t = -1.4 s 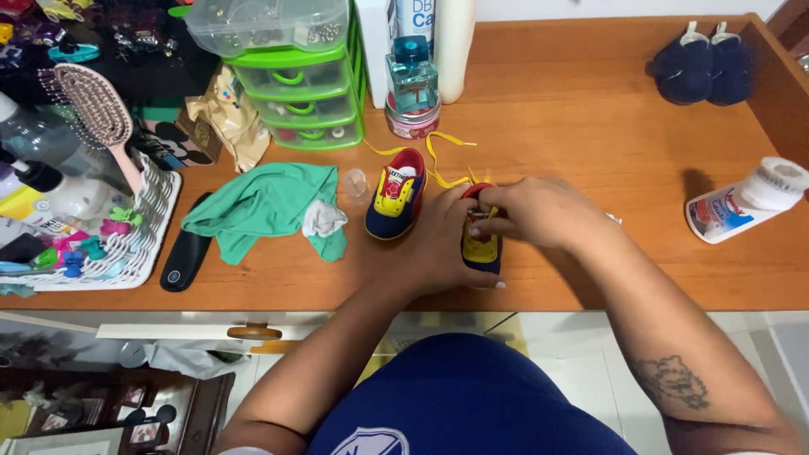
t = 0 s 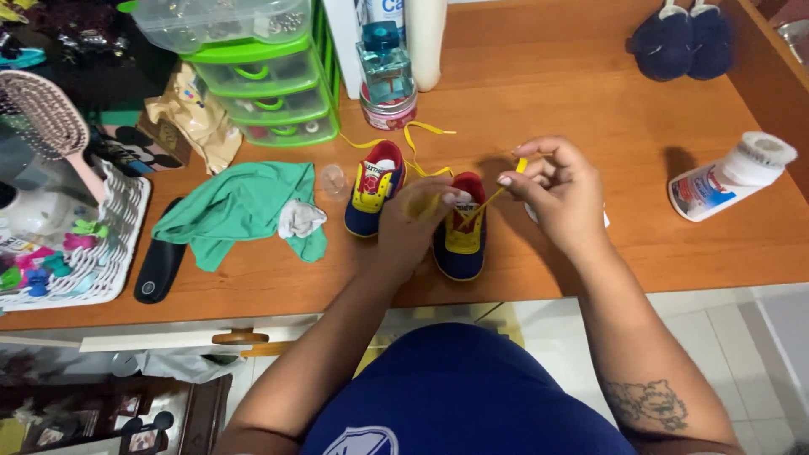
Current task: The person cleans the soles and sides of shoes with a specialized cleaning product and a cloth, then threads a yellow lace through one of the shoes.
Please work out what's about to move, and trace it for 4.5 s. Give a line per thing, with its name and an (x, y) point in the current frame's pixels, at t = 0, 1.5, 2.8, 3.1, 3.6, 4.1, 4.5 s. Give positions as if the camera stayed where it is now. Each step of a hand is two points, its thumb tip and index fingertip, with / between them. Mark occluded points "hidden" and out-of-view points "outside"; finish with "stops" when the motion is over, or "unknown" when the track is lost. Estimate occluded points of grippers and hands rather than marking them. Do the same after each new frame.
yellow shoelace: (480, 209) (462, 227) (504, 235) (509, 230) (506, 232) (501, 230) (494, 228)
left hand: (452, 198)/(458, 193) (385, 204)/(382, 190) (452, 239)/(452, 233) (452, 236)/(452, 231) (462, 223)/(468, 208) (482, 241)/(472, 223) (492, 243)/(472, 222)
right hand: (507, 178)/(519, 154) (562, 200)/(556, 180) (492, 232)/(491, 218) (495, 229)/(498, 225) (497, 226)/(495, 224) (501, 207)/(492, 207) (472, 210)/(471, 204)

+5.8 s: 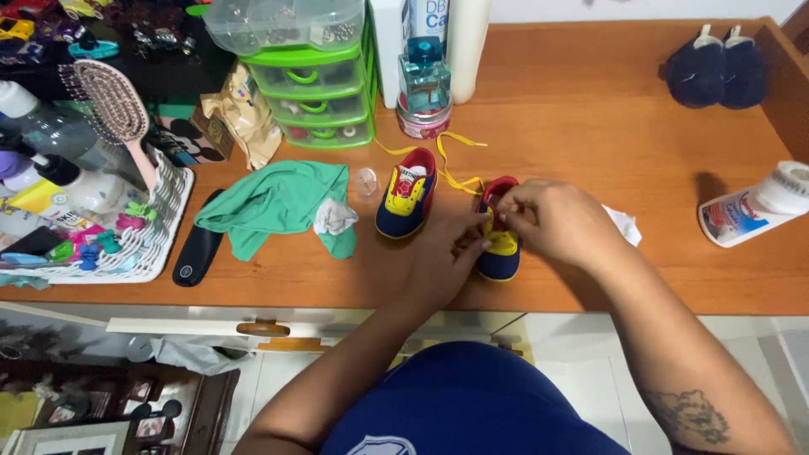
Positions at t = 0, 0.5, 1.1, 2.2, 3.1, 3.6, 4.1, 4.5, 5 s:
small navy, yellow and red shoe: (501, 230) (500, 231) (501, 228) (498, 232) (482, 234) (481, 228) (490, 227) stops
yellow shoelace: (497, 229) (482, 239) (482, 240) (490, 238) (472, 230) (498, 203) (503, 196) (499, 189) (493, 205)
left hand: (484, 244)/(485, 218) (469, 238)/(465, 216) (463, 239)/(468, 230) (480, 239)/(495, 209) (494, 246)/(478, 201) (493, 263)/(474, 203) stops
right hand: (506, 217)/(505, 209) (497, 228)/(496, 217) (495, 228)/(495, 214) (493, 229)/(491, 215) (485, 229)/(483, 222) (543, 171)/(541, 173) (569, 128)/(562, 130) (555, 112)/(552, 113) (516, 218)/(511, 204)

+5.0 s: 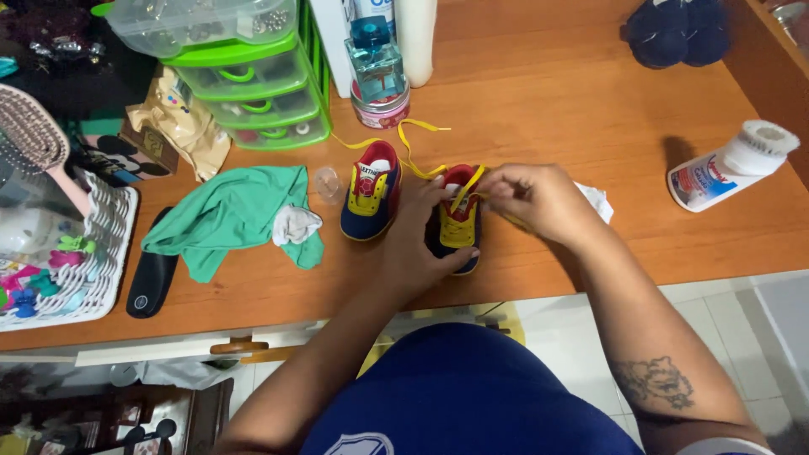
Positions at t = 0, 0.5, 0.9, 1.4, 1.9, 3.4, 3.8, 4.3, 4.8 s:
yellow shoelace: (465, 192) (465, 196) (471, 184) (468, 168) (479, 193) (464, 214) (465, 214) (464, 220) (462, 230)
left hand: (473, 253)/(449, 192) (471, 242)/(451, 196) (466, 203)/(460, 196) (474, 197)/(473, 188) (433, 180)/(435, 171) (448, 214)/(444, 208) (445, 213)/(446, 210) (453, 208)/(460, 204) (452, 220)/(455, 209)
right hand: (490, 204)/(483, 190) (473, 179)/(473, 168) (480, 181)/(470, 168) (466, 188)/(466, 175) (518, 174)/(495, 177) (489, 217)/(491, 203) (486, 221)/(489, 205) (480, 220)/(481, 213) (481, 222)/(479, 214)

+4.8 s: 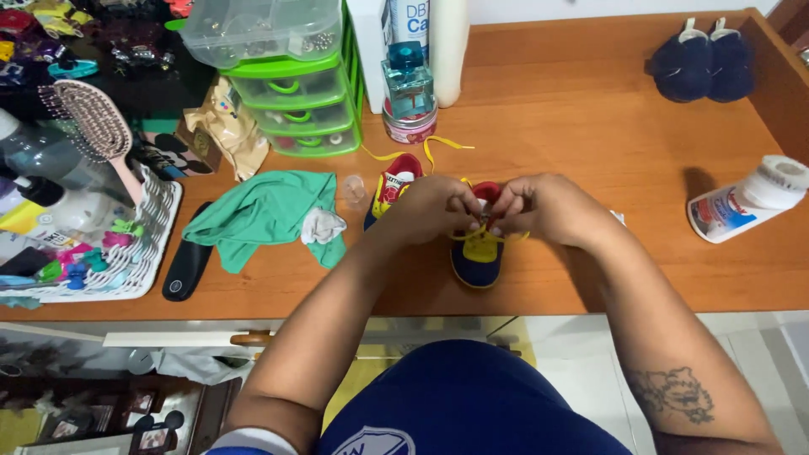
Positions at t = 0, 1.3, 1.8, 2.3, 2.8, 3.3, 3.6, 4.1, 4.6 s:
small navy, yellow and red shoe: (479, 236) (477, 243) (486, 239) (486, 239) (492, 236) (494, 238) (493, 236) (491, 237) (500, 237)
yellow shoelace: (482, 235) (486, 228) (478, 229) (476, 231) (492, 213) (498, 197) (501, 216) (498, 200) (495, 205)
left hand: (473, 225)/(476, 215) (473, 230)/(477, 219) (475, 239)/(474, 214) (475, 239)/(462, 203) (502, 269)/(484, 206) (502, 273)/(485, 208) (503, 271)/(486, 202) (501, 274)/(487, 200) (487, 217)/(485, 192)
right hand: (501, 229)/(499, 221) (486, 181)/(488, 186) (490, 214)/(486, 208) (488, 227)/(482, 224) (514, 181)/(512, 183) (526, 151)/(524, 147) (520, 220)/(511, 178) (507, 176)/(503, 167) (493, 227)/(499, 217)

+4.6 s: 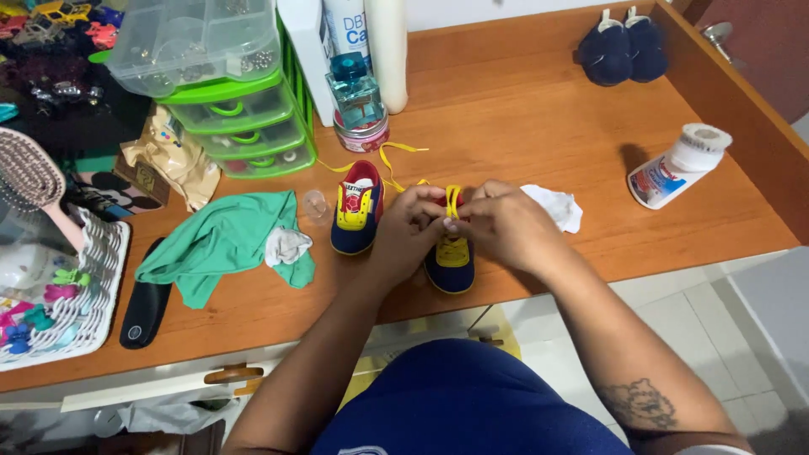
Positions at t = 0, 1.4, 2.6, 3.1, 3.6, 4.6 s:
yellow shoelace: (453, 209) (450, 198) (457, 212) (463, 218) (452, 216) (453, 234)
right hand: (453, 231)/(458, 220) (452, 219)/(444, 202) (473, 201)/(464, 199) (492, 211)/(487, 203) (471, 209)/(464, 204) (447, 223)/(448, 210)

